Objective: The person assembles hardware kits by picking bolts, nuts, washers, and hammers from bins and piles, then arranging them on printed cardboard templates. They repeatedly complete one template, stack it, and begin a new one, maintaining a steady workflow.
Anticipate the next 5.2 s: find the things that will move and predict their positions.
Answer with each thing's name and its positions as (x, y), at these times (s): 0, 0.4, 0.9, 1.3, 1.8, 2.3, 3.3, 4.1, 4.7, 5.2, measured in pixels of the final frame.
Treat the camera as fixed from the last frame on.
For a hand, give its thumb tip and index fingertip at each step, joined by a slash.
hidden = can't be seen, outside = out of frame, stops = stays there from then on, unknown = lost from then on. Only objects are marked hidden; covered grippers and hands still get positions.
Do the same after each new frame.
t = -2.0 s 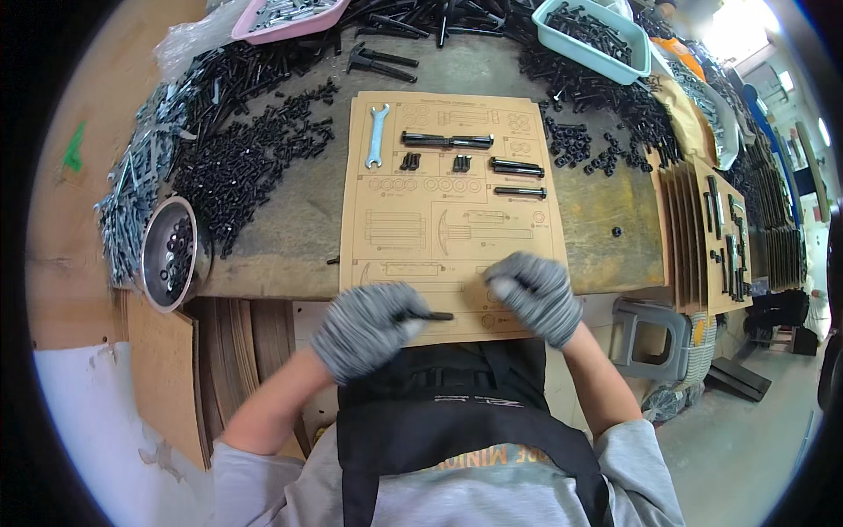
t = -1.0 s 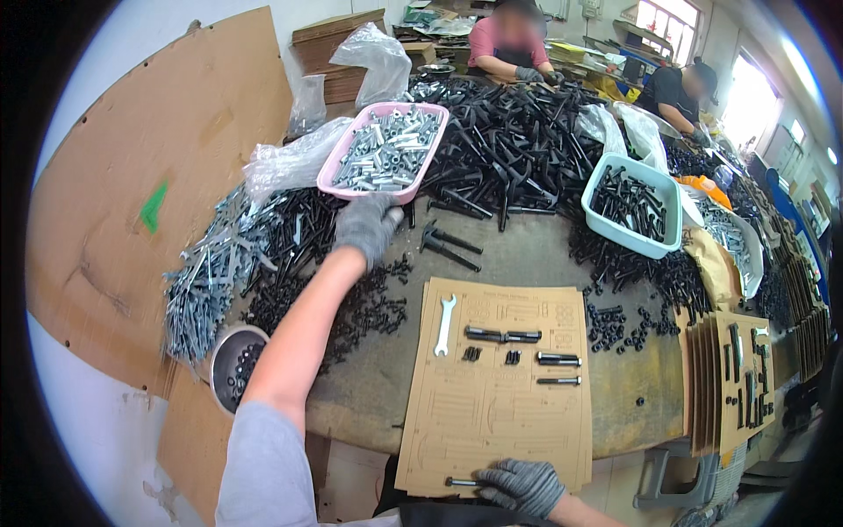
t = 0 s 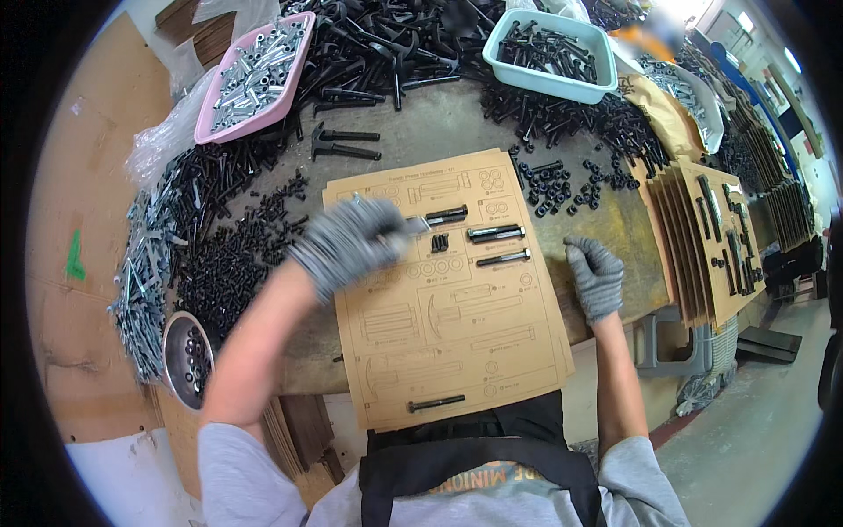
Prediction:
short silver sleeve: (415, 227) (468, 292) stops
black hammer-shaped T-bolt: (344, 136) (344, 136) (340, 145) (368, 128) (462, 318) (462, 315) (464, 306) (453, 316) stops
black hammer-shaped T-bolt: (342, 150) (342, 150) (338, 161) (318, 161) (354, 318) (394, 393) (409, 379) stops
left hand: (403, 246)/(394, 235) (468, 303)/(452, 286) (317, 160)/(326, 148) (295, 167)/(302, 158) (343, 331)/(340, 316) (398, 372)/(403, 376) (438, 345)/(426, 311) (220, 363)/(205, 344) (200, 358)/(203, 351) (180, 366)/(183, 348)
right hand: (569, 250)/(568, 242) (560, 247)/(557, 242) (369, 148)/(369, 144) (392, 138)/(400, 134) (515, 307)/(507, 295) (452, 378)/(441, 363) (510, 303)/(506, 295) (424, 300)/(415, 292) (436, 301)/(430, 295) (481, 303)/(477, 296)

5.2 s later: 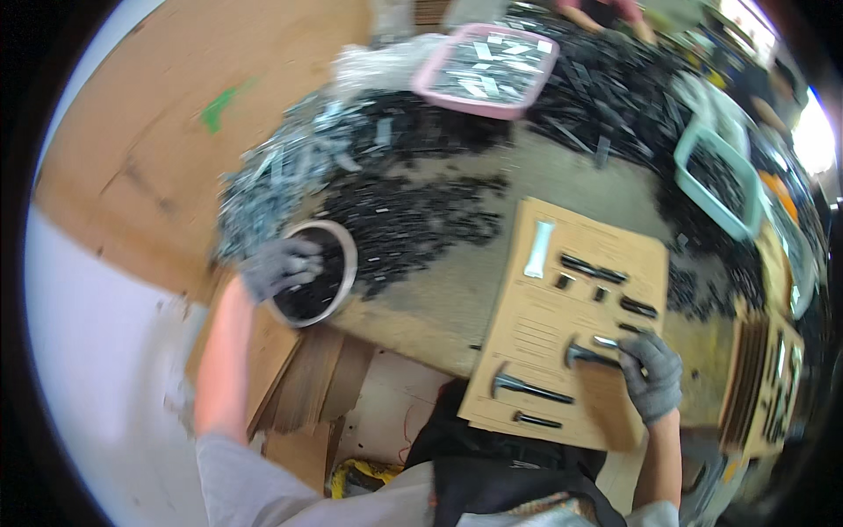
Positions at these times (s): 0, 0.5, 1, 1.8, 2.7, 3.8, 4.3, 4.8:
set of black washers: (306, 263) (590, 310) (582, 308) (587, 312) (587, 312) (584, 312) (593, 314) (584, 311)
set of black washers: hidden hidden hidden (576, 224) (580, 244) stops
left hand: (300, 264)/(309, 251) (581, 326)/(587, 313) (551, 307)/(563, 295) (581, 185)/(578, 223) (534, 236)/(529, 231) (555, 324)/(559, 307) (577, 331)/(583, 312) (561, 255)/(565, 243)
right hand: (622, 354)/(623, 347) (637, 328)/(638, 318) (591, 339)/(595, 319) (614, 318)/(616, 301) (625, 284)/(623, 275) (578, 336)/(581, 311) (601, 340)/(605, 320) (619, 274)/(617, 264)

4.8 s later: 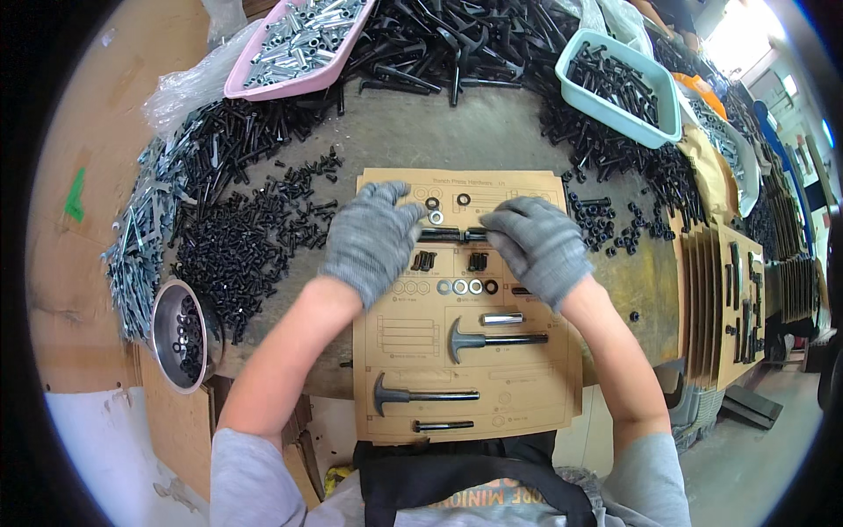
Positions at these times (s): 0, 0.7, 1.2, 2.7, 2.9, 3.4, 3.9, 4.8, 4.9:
set of black washers: (441, 208) (442, 201) (428, 200) stops
long black hex bolt: hidden hidden hidden hidden hidden (633, 77) (652, 103) (518, 371) (519, 371)
left hand: (417, 229)/(421, 212) (432, 204)/(420, 189) (419, 207)/(416, 195) (308, 328)/(298, 325) (313, 327)/(307, 328) (307, 340)/(294, 330) (303, 335)/(302, 326) (483, 378)/(478, 367) (485, 377)/(480, 367)
right hand: (497, 234)/(493, 221) (462, 211)/(469, 203) (437, 204)/(442, 198) (665, 132)/(667, 126) (650, 124)/(662, 122) (638, 99)/(639, 94) (666, 125)/(672, 115) (541, 376)/(546, 361) (543, 375)/(547, 360)

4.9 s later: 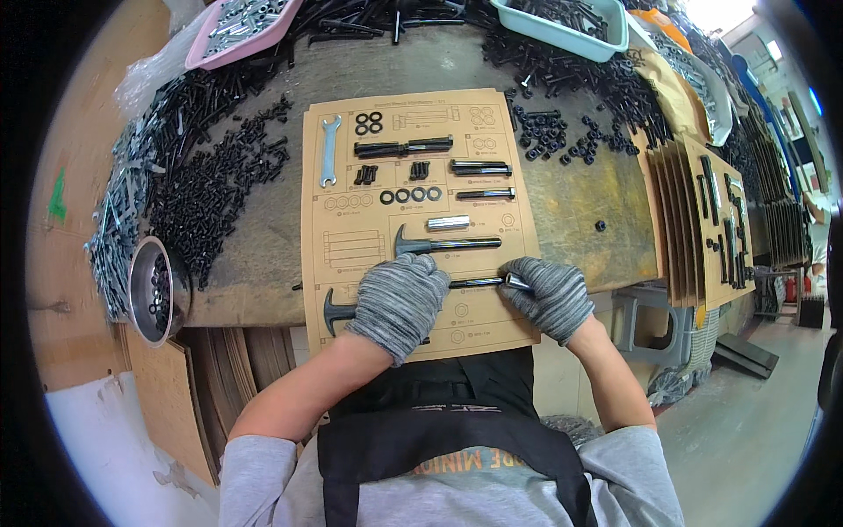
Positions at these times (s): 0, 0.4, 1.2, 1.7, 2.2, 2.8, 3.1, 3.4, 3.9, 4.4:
long silver sleeve: (516, 282) (394, 291) (376, 290) stops
left hand: (442, 292)/(436, 282) (287, 269)/(285, 259) (265, 267)/(264, 254) (354, 198)/(345, 182) (362, 194)/(353, 191) (476, 165)/(477, 148) (540, 162)/(531, 153) (551, 172)/(547, 167) (571, 179)/(553, 161) (537, 161)/(526, 155)
right hand: (505, 288)/(508, 272) (394, 300)/(385, 279) (406, 270)/(407, 270) (407, 185)/(412, 178) (399, 184)/(399, 183) (548, 161)/(554, 151) (602, 180)/(605, 180) (580, 197)/(587, 187) (590, 206)/(594, 199) (605, 233)/(603, 227)

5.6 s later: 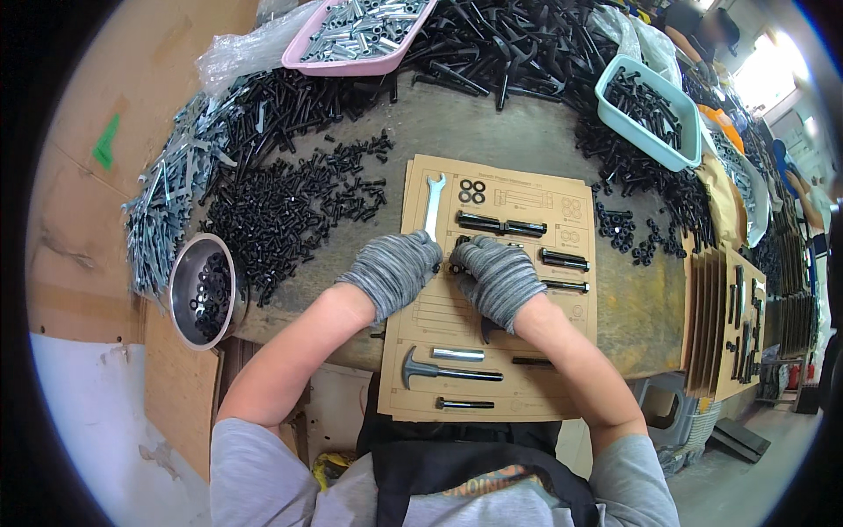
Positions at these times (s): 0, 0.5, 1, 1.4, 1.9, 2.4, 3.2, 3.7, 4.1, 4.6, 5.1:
set of four black nuts: hidden hidden hidden (618, 242) (570, 191) (560, 207) (576, 205) stops
pair of black nuts: hidden hidden hidden hidden hidden hidden (632, 252) (588, 239) (569, 234) stops
left hand: (433, 270)/(427, 259) (422, 274)/(427, 254) (608, 266)/(613, 246) (613, 251)/(606, 240) (574, 201)/(564, 190) (550, 215)/(559, 198) (569, 205)/(565, 189) (369, 231)/(369, 221) (330, 253)/(328, 244) (322, 250)/(318, 241) (332, 250)/(329, 240)
right hand: (461, 272)/(462, 261) (456, 269)/(453, 260) (635, 266)/(639, 255) (643, 264)/(647, 260) (610, 236)/(614, 227) (575, 216)/(573, 206) (630, 259)/(632, 248) (580, 243)/(582, 231) (563, 246)/(562, 230) (652, 241)/(650, 228) (622, 281)/(626, 273)

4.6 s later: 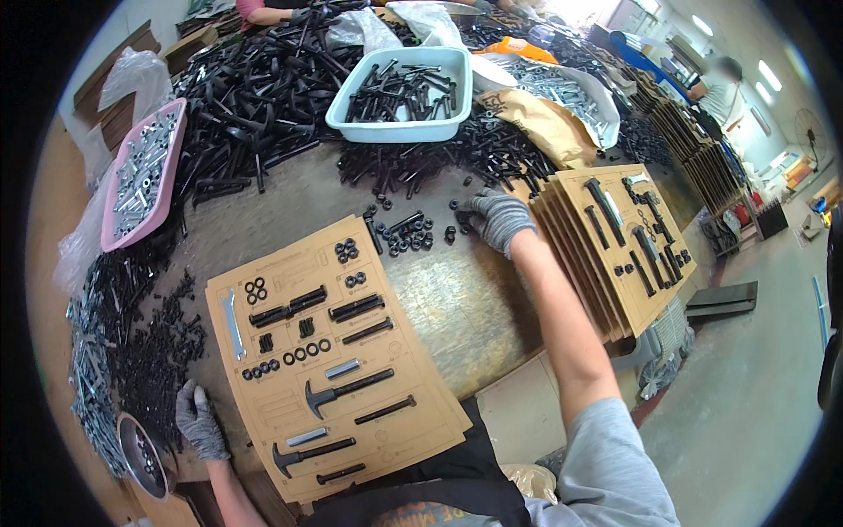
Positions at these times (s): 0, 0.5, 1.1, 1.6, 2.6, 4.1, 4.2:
black hex nut: hidden (440, 284) (396, 348) stops
black hex nut: hidden hidden hidden (454, 234) (392, 452) stops
left hand: (198, 389)/(193, 382) (202, 387)/(198, 379) (204, 382)/(198, 372) (202, 383)/(196, 373) (208, 383)/(203, 374) (298, 487)/(307, 487) (298, 487)/(305, 486)
right hand: (474, 219)/(466, 206) (438, 289)/(441, 276) (385, 446)/(382, 434) (452, 240)/(457, 230) (406, 440)/(414, 421) (378, 209)/(378, 204) (377, 209)/(377, 203)

